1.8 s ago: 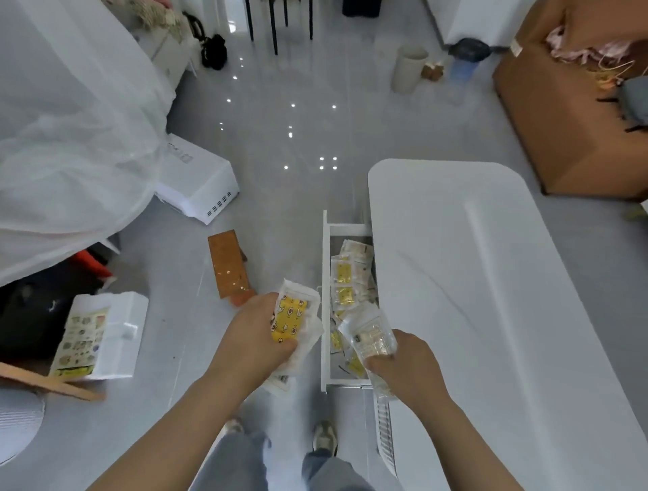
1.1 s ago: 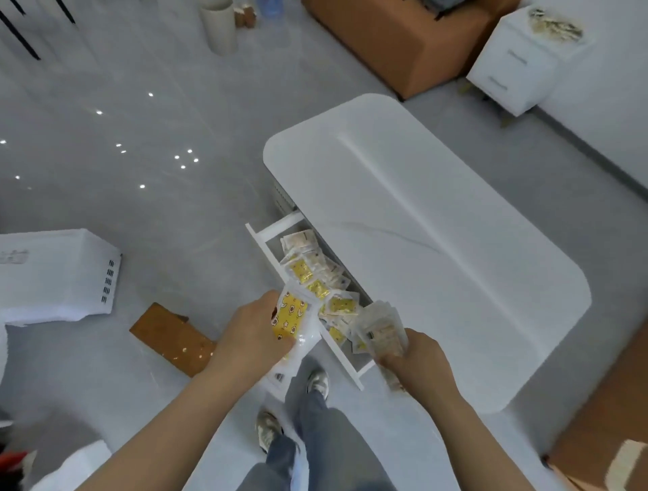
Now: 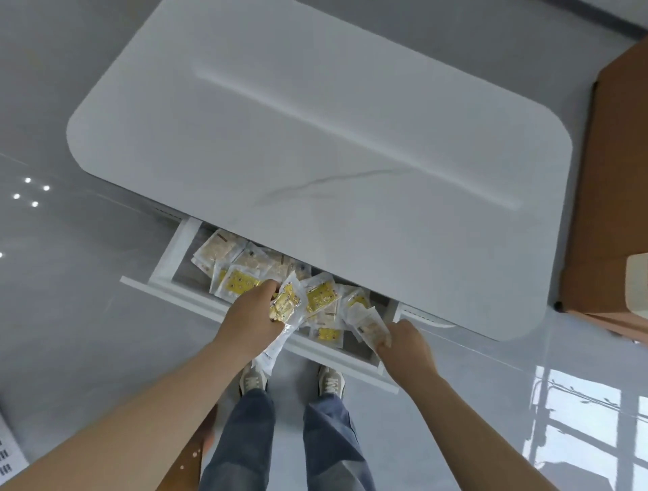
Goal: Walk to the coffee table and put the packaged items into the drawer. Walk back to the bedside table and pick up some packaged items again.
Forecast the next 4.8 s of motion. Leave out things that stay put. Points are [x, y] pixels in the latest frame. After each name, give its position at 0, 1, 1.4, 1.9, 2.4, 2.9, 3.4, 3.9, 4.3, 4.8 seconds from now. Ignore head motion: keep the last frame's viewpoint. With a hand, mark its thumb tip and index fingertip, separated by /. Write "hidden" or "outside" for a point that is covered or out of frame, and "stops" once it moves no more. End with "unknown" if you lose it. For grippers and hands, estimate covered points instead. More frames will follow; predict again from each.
bunch of yellow snack packets: [287, 305] [314, 297] [310, 305] [314, 311] [314, 311] [314, 311] hidden hidden hidden hidden
bunch of beige snack packets: [369, 326] [330, 331] [336, 326] [341, 334] [341, 334] hidden hidden hidden hidden hidden
left hand: [278, 319]/[278, 300] [295, 303]/[304, 289] [293, 301]/[304, 287] [308, 307]/[313, 289] [370, 276]/[385, 220] unknown
right hand: [381, 337]/[384, 340] [350, 338]/[343, 329] [358, 335]/[356, 315] [360, 329]/[358, 311] [467, 311]/[479, 258] unknown

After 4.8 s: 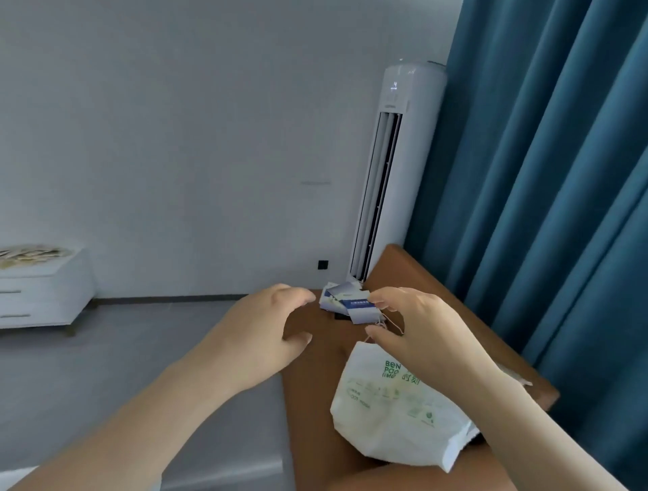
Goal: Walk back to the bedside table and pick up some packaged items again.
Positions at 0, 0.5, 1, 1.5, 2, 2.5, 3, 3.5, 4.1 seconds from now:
left hand: [316, 326]/[323, 287] [239, 237]/[242, 217] [222, 211]/[221, 198] [182, 198]/[178, 189] [132, 187]/[127, 179] [96, 181]/[90, 175] [46, 184]/[40, 178] [5, 187]/[2, 185] outside
right hand: [368, 322]/[363, 295] [275, 235]/[274, 220] [247, 206]/[244, 197] [203, 193]/[198, 186] [153, 183]/[149, 178] [119, 177]/[114, 174] [74, 182]/[69, 179] [43, 190]/[41, 189] [31, 198]/[31, 199]

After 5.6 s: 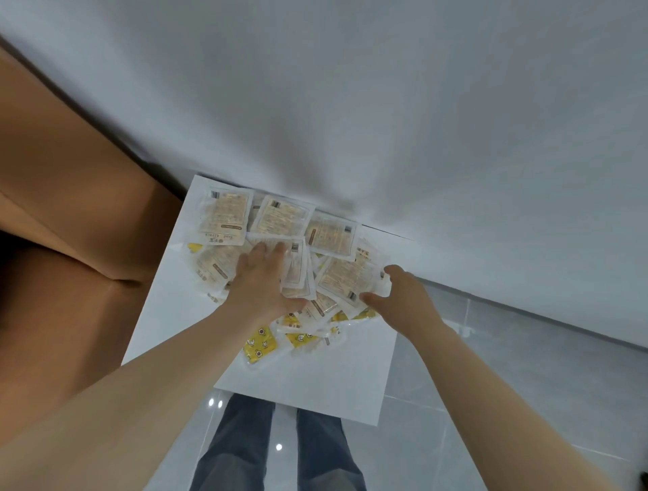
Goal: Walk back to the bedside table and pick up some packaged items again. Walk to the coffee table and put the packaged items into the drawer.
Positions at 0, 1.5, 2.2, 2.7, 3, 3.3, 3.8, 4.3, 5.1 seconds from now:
bunch of yellow snack packets: [289, 265] [274, 258] [282, 267] [275, 289] [295, 349] hidden hidden hidden hidden
bunch of beige snack packets: [349, 280] [356, 278] [371, 279] [436, 289] outside hidden hidden hidden hidden
left hand: [309, 301]/[282, 239] [268, 267]/[276, 235] [272, 288]/[282, 231] [265, 308]/[263, 225] [229, 364]/[274, 363] unknown
right hand: [363, 292]/[384, 271] [368, 285]/[367, 273] [406, 280]/[385, 274] [484, 288]/[457, 292] outside unknown

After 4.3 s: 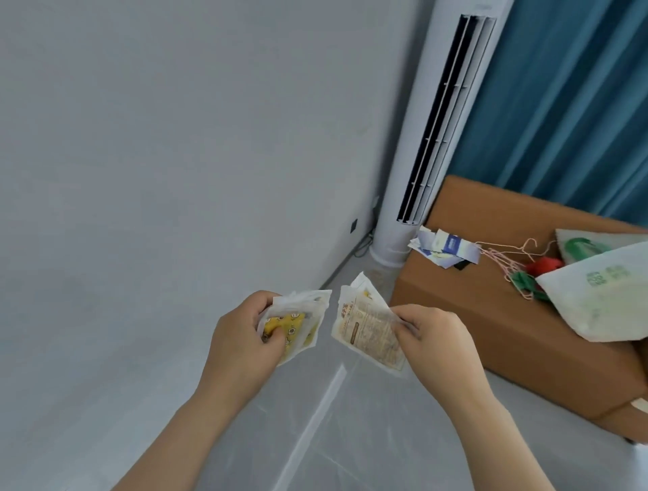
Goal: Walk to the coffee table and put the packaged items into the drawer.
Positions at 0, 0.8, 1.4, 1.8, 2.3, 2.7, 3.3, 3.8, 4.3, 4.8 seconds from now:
bunch of yellow snack packets: [294, 324] [528, 253] outside outside outside outside outside outside outside outside
bunch of beige snack packets: [369, 327] [595, 287] outside outside outside outside outside outside outside outside
left hand: [278, 332]/[292, 315] [515, 257]/[534, 245] [638, 270]/outside outside outside outside outside outside outside outside
right hand: [402, 324]/[395, 328] [630, 288]/[610, 288] outside outside outside outside outside outside outside outside

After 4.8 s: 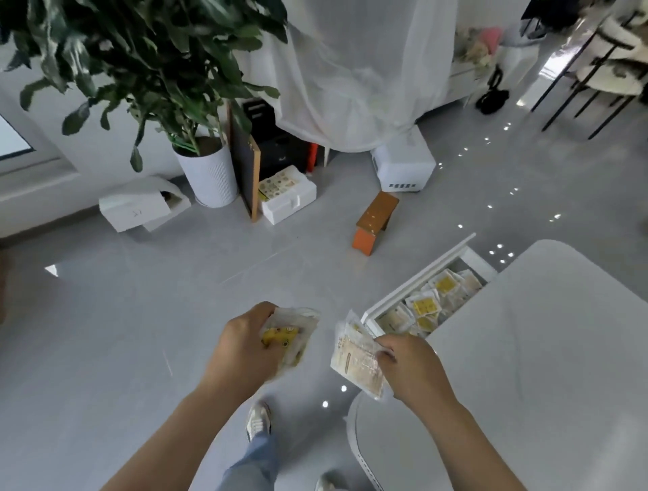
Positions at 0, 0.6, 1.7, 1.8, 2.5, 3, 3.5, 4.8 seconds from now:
bunch of yellow snack packets: [288, 337] [310, 220] [388, 133] [397, 134] [480, 163] [505, 187] [490, 217] [483, 264]
bunch of beige snack packets: [359, 358] [358, 269] [403, 185] [410, 185] [483, 202] [491, 214] [486, 234] [476, 273]
left hand: [270, 339]/[279, 325] [296, 220]/[312, 211] [384, 133]/[392, 131] [393, 134]/[400, 132] [476, 160]/[489, 162] [507, 184]/[515, 192] [492, 214]/[503, 225] [483, 260]/[488, 266]
right hand: [386, 351]/[384, 362] [382, 278]/[376, 280] [419, 195]/[415, 200] [424, 197]/[419, 202] [484, 225]/[479, 217] [481, 234]/[477, 234] [470, 253]/[471, 243] [470, 284]/[466, 281]

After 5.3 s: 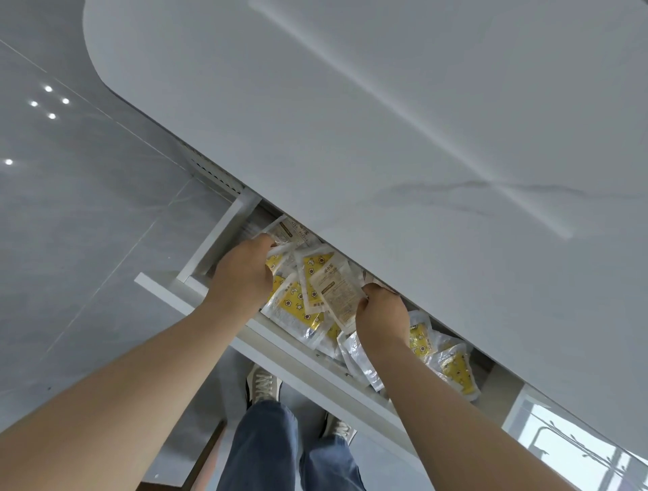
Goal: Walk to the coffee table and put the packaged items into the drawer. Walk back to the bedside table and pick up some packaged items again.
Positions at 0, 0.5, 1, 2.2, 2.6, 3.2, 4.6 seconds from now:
bunch of yellow snack packets: [277, 263] [281, 278] [282, 287] hidden hidden hidden hidden
bunch of beige snack packets: [335, 288] [332, 302] [332, 302] hidden hidden hidden hidden
left hand: [261, 260]/[271, 242] [301, 298]/[297, 274] [325, 337]/[322, 299] unknown
right hand: [372, 300]/[363, 305] [376, 320]/[366, 306] [392, 363]/[388, 333] unknown

